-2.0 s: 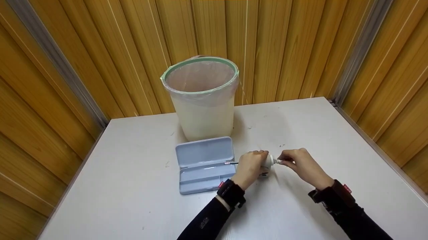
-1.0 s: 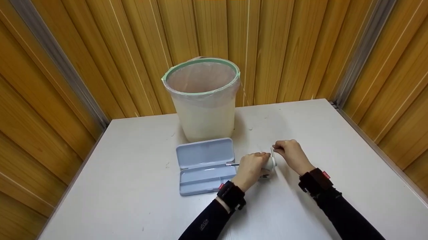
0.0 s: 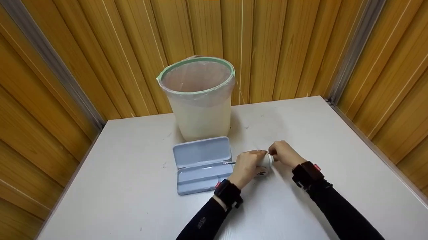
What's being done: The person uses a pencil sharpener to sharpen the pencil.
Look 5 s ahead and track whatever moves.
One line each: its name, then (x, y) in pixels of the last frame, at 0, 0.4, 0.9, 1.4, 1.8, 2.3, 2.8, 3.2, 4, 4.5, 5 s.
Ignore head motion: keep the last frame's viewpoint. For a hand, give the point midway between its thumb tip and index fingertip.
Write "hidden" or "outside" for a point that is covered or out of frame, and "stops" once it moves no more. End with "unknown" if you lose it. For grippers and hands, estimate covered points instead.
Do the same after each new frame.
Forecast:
right hand: (272, 159) (274, 165) (275, 172) (277, 176) (279, 178) (281, 174) (281, 165) (280, 161) (279, 153) (275, 149) (273, 150)

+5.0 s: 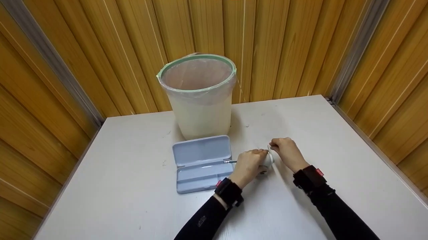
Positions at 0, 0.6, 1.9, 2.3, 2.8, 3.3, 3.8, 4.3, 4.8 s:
right hand: (274, 149) (274, 152) (273, 161) (274, 168) (276, 176) (279, 178) (282, 175) (282, 166) (281, 157)

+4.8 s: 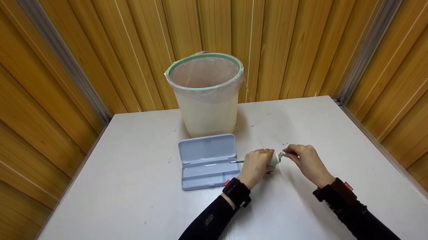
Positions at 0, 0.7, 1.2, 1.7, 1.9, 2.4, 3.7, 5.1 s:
right hand: (287, 157) (282, 148) (280, 151) (284, 166) (284, 169) (285, 174) (288, 162) (280, 148)

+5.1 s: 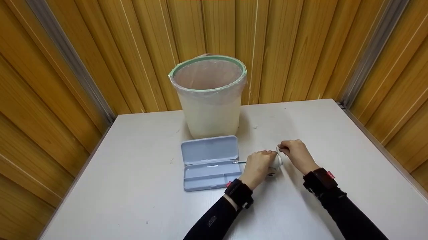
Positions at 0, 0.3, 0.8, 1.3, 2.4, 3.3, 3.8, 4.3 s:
right hand: (283, 151) (283, 152) (284, 164) (287, 174) (289, 179) (290, 166) (290, 160) (288, 154)

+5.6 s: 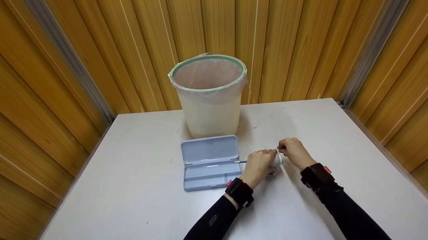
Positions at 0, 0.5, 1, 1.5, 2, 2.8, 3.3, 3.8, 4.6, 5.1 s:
right hand: (283, 153) (283, 154) (283, 156) (283, 165) (285, 174) (288, 178) (290, 178) (292, 173) (292, 158) (291, 156)

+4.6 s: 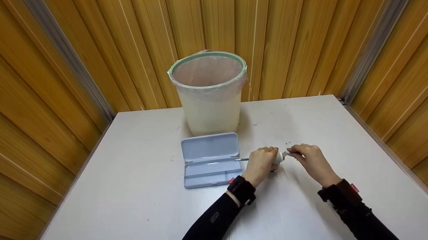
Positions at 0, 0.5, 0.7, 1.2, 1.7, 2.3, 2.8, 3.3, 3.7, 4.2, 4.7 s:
right hand: (292, 156) (292, 153) (291, 152) (289, 148) (284, 148) (283, 154) (287, 164) (288, 173) stops

